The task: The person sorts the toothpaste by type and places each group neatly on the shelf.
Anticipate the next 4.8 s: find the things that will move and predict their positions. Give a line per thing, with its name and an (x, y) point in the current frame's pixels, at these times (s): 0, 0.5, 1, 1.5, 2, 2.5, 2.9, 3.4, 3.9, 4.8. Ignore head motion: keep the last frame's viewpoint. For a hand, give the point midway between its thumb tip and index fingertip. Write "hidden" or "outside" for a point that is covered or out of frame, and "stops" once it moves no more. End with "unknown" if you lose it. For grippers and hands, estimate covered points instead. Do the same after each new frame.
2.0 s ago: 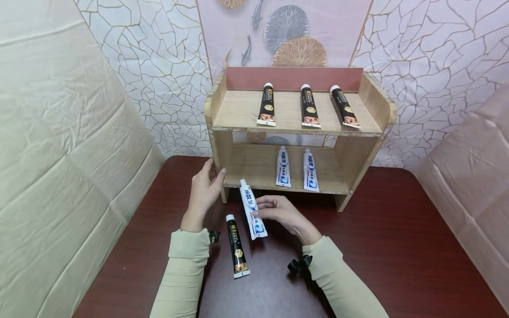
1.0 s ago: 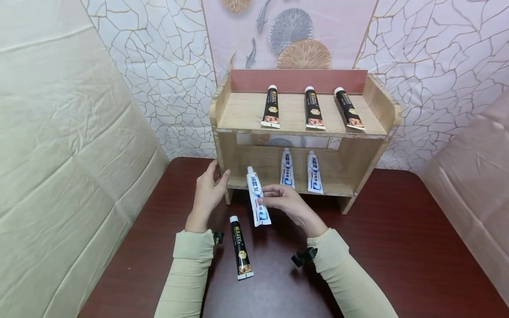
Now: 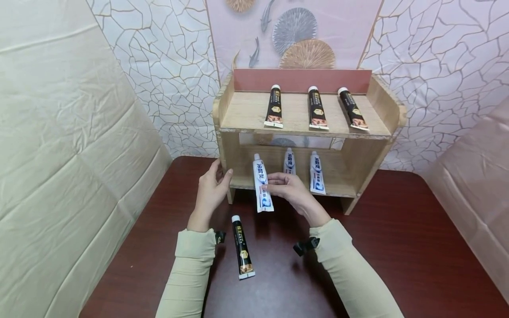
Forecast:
white and blue toothpaste tube: (262, 184) (262, 177) (262, 170) (262, 166) stops
right hand: (269, 183) (269, 176) (269, 169) (269, 165) (267, 162) (268, 161) (269, 162) (270, 165) (271, 166) (274, 162)

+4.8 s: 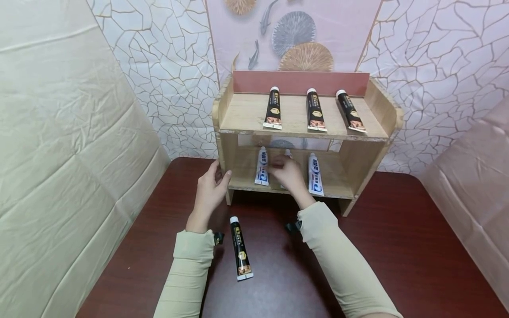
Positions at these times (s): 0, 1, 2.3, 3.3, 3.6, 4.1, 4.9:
right hand: (273, 164) (277, 173) (278, 179) (273, 189) (267, 198) (251, 228) (243, 243)

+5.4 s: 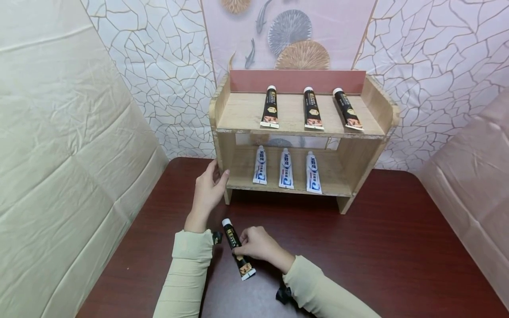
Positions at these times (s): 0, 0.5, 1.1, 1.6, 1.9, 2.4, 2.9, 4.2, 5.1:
black toothpaste tube with white cap: (238, 250) (238, 251) (243, 238) (250, 222) (252, 214) (250, 206) (251, 201) (247, 149) (241, 100)
right hand: (243, 248) (244, 250) (247, 237) (255, 221) (258, 213) (257, 207) (258, 202) (254, 149) (245, 101)

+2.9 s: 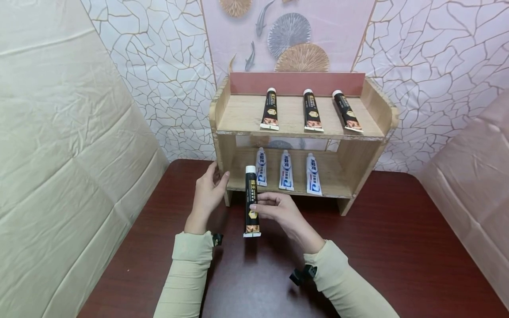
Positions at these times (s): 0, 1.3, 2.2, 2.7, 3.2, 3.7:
black toothpaste tube with white cap: (251, 202) (247, 150) (241, 102) (239, 112) stops
right hand: (258, 203) (254, 151) (245, 103) (245, 109) (247, 108) unknown

